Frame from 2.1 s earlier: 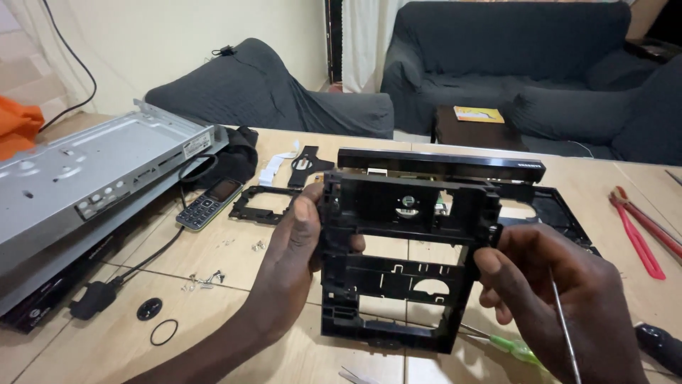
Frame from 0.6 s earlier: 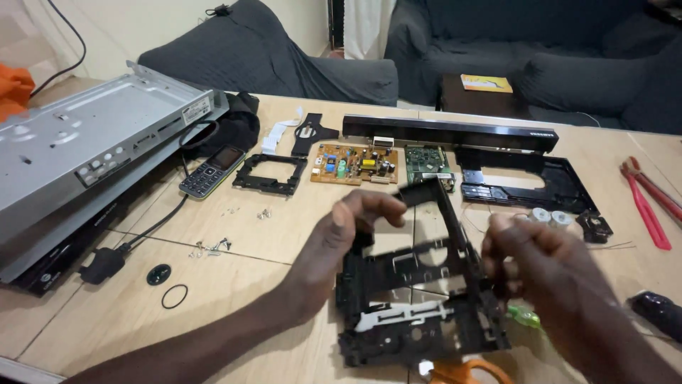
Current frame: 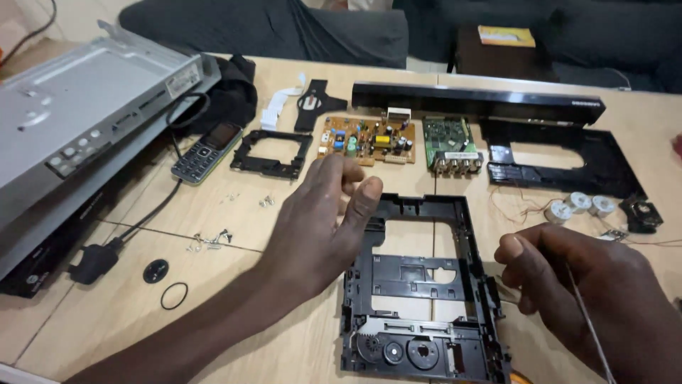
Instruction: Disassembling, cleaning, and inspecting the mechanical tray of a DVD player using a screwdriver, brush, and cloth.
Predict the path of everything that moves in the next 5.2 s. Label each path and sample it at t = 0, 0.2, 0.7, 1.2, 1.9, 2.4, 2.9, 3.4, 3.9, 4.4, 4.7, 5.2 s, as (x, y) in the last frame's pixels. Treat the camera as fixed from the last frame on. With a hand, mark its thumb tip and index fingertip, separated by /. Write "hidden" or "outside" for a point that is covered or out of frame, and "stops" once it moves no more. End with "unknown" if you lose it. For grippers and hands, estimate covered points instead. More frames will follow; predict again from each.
black plastic DVD mechanism frame with gears: (419, 286) (417, 284) (412, 266) (394, 266) (378, 271) (377, 270) (377, 275) (373, 275) (368, 275) stops
single thin metal rod: (588, 320) (563, 325) (601, 333) (620, 295) outside hidden hidden hidden outside hidden hidden hidden
left hand: (375, 184)/(364, 187) (386, 211)/(354, 214) (368, 215)/(376, 185) (364, 210)/(383, 190) (361, 213)/(380, 201) (365, 217)/(374, 204) (369, 217)/(381, 207) (365, 220)/(380, 210) stops
right hand: (506, 244)/(507, 277) (491, 269)/(489, 283) (502, 255)/(495, 262) (565, 262)/(546, 260) (663, 278)/(614, 311) unknown

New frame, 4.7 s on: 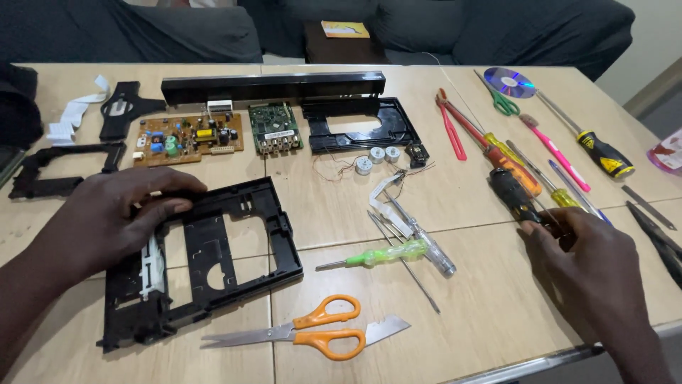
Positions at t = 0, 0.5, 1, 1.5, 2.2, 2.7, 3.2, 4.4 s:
single thin metal rod: hidden hidden (508, 207) (538, 234) stops
black-handled screwdriver: (516, 197) (530, 183) stops
clear tester screwdriver: (429, 247) (429, 247) (429, 247) (429, 247) (511, 216) stops
right hand: (525, 225)/(537, 234) (535, 208)/(554, 214) (522, 229)/(523, 213) (455, 280)/(456, 240) (522, 251)/(526, 241) (496, 259)/(501, 231) (408, 254)/(408, 237) (402, 191)/(395, 167)

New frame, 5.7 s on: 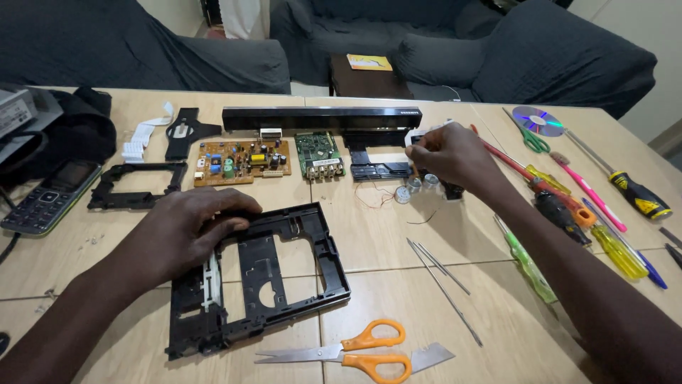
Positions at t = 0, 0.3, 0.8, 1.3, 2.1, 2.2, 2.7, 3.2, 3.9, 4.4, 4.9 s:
bunch of thin metal rods: (443, 283) (443, 283) (443, 283) (442, 287) (472, 242) (475, 238) stops
flat metal blade: (432, 356) (432, 356) (432, 356) (432, 356) (432, 356) (432, 356) (480, 343) (508, 321) (512, 315) stops
orange-handled scissors: (350, 352) (350, 352) (350, 352) (350, 352) (350, 352) (350, 352) (350, 352) (350, 352) (350, 352) (351, 349) (411, 327)
left hand: (246, 226)/(258, 213) (246, 226)/(257, 212) (243, 225)/(254, 212) (244, 226)/(257, 214) (239, 224)/(251, 213) (238, 224)/(250, 213) (239, 225)/(249, 216) (239, 227)/(249, 217) (240, 226)/(248, 216) (236, 219)/(246, 219) (214, 208)/(230, 225)
right hand: (408, 148)/(418, 171) (402, 142)/(415, 165) (435, 140)/(433, 146) (433, 260)/(438, 265) (463, 230)/(459, 224) (449, 279)/(442, 280) (507, 382)/(484, 344) (523, 341)/(516, 320) (540, 333)/(541, 316) (363, 381)/(362, 345) (427, 338)/(415, 318)

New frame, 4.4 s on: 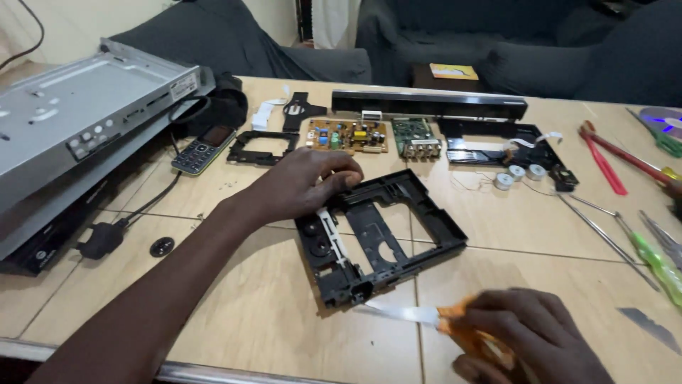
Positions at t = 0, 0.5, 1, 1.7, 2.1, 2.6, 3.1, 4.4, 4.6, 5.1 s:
black plastic DVD mechanism frame with gears: (376, 235) (373, 231) (371, 248) (370, 250) (375, 252) (377, 255) (376, 258) (377, 247) stops
orange-handled scissors: (450, 320) (509, 321) (562, 311) (576, 283) stops
red toothbrush: (604, 162) (604, 162) (604, 162) (596, 153) (591, 150) (500, 144) (414, 193) (490, 165) (485, 200) (433, 252)
left hand: (359, 176)/(359, 183) (346, 160)/(347, 184) (361, 198)/(363, 184) (357, 201)/(364, 186) (362, 209)/(361, 190) (358, 214)/(360, 209) (369, 217)/(388, 202) (363, 209)/(388, 170) (360, 211)/(383, 170) (366, 214)/(394, 185)
right hand: (459, 356)/(462, 320) (527, 336)/(514, 313) (552, 302)/(572, 291) (605, 169)/(621, 180) (596, 183)/(623, 192) (555, 166)/(540, 165) (432, 255)/(427, 210) (537, 189)/(505, 187) (518, 215)/(488, 207) (480, 263)/(452, 253)

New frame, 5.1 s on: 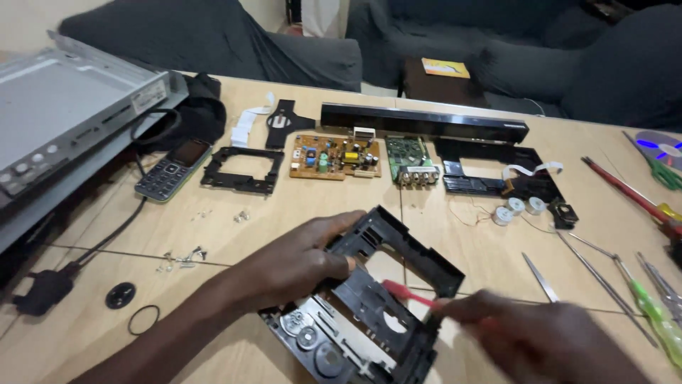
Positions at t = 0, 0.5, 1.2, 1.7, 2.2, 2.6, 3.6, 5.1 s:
black plastic DVD mechanism frame with gears: (364, 302) (360, 308) (355, 310) (374, 285) (356, 269) (355, 263) (353, 305) (358, 324)
red toothbrush: (424, 301) (432, 244) (601, 174) hidden hidden hidden hidden (585, 210)
black cloth: (194, 111) (194, 111) (194, 111) (194, 111) (198, 115) (206, 89) (505, 248) (454, 336)
left hand: (353, 264)/(383, 224) (349, 267)/(387, 231) (346, 266)/(367, 213) (346, 256)/(372, 202) (325, 264)/(369, 214) (327, 263)/(366, 213) (356, 230)/(357, 242) (362, 243)/(366, 261)
right hand: (475, 317)/(444, 302) (461, 285)/(436, 269) (634, 176)/(630, 185) unknown

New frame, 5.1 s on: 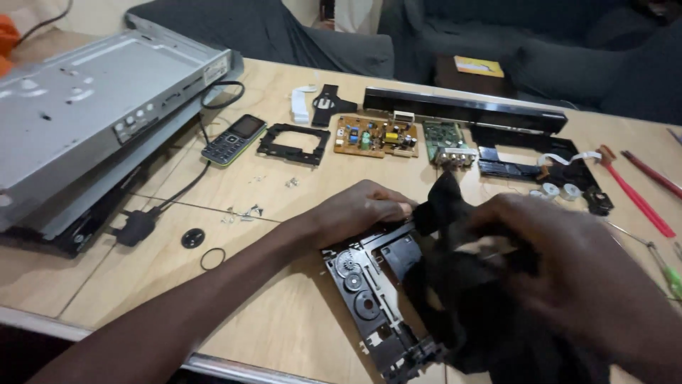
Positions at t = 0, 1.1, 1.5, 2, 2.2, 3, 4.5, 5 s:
black plastic DVD mechanism frame with gears: (400, 283) (414, 276) (412, 287) (419, 296) (407, 285) (417, 289) (413, 291) (418, 297)
black cloth: (490, 299) (490, 280) (492, 277) (483, 276) (477, 266) (468, 267) (467, 283) (515, 266)
left hand: (409, 211)/(410, 228) (405, 215)/(422, 219) (403, 210)/(429, 219) (398, 218)/(394, 226) (397, 217)/(385, 224) (405, 218)/(430, 229) (419, 227)/(438, 229) (417, 224)/(431, 224)
right hand: (492, 284)/(453, 239) (398, 294)/(361, 263) (478, 257)/(431, 205) (446, 266)/(417, 239) (431, 278)/(414, 258) (466, 261)/(436, 215) (462, 283)/(442, 232) (498, 243)/(461, 210)

